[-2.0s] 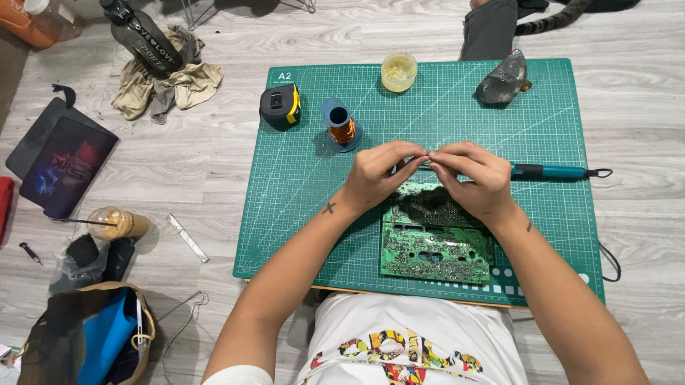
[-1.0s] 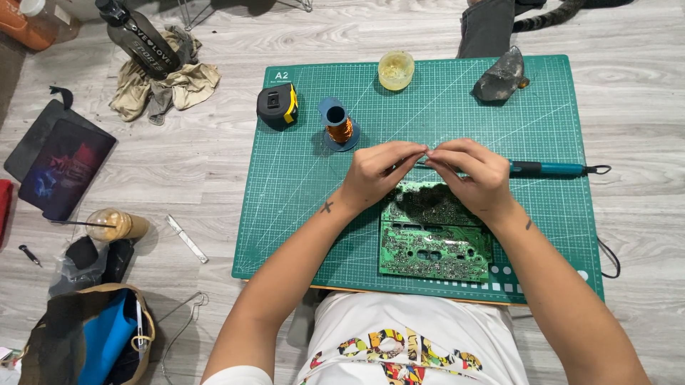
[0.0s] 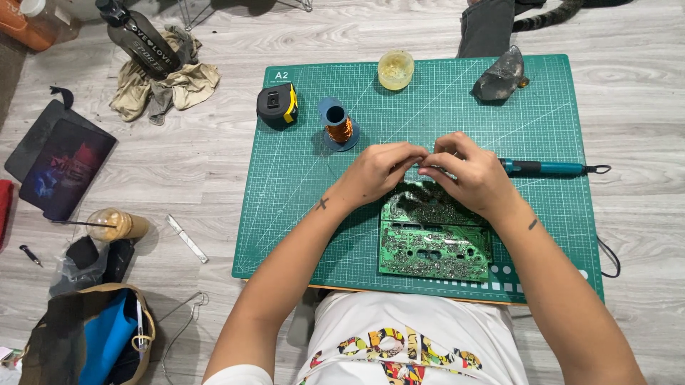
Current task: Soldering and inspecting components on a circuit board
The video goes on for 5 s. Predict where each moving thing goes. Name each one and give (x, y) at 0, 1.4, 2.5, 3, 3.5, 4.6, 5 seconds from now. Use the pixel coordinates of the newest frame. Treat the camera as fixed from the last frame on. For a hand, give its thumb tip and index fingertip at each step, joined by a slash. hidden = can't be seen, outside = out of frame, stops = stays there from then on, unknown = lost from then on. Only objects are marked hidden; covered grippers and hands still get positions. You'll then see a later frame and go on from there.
right hand: (426, 162)/(427, 161) (428, 155)/(426, 155) (428, 153)/(428, 154) (427, 153)/(429, 154) (430, 149)/(432, 143) (423, 152)/(424, 150) (425, 152)/(424, 149)

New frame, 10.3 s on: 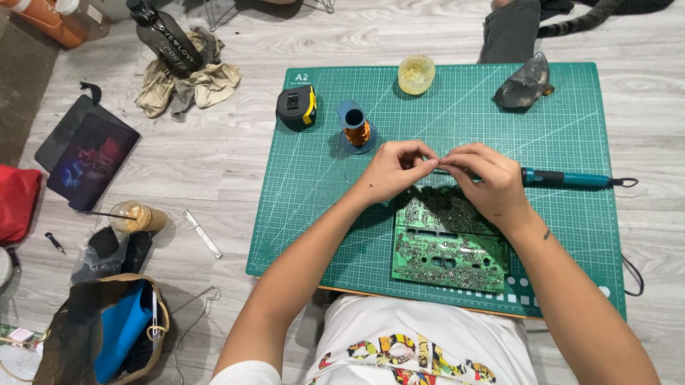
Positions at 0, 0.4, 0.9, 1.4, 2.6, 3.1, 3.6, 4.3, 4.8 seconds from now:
right hand: (446, 160)/(448, 162) (446, 163)/(445, 162) (442, 170)/(442, 168) (446, 164)/(441, 166) (443, 161)/(443, 160) (448, 169)/(446, 165) (445, 173)/(444, 172) (441, 173)/(442, 167) (448, 168)/(447, 166)

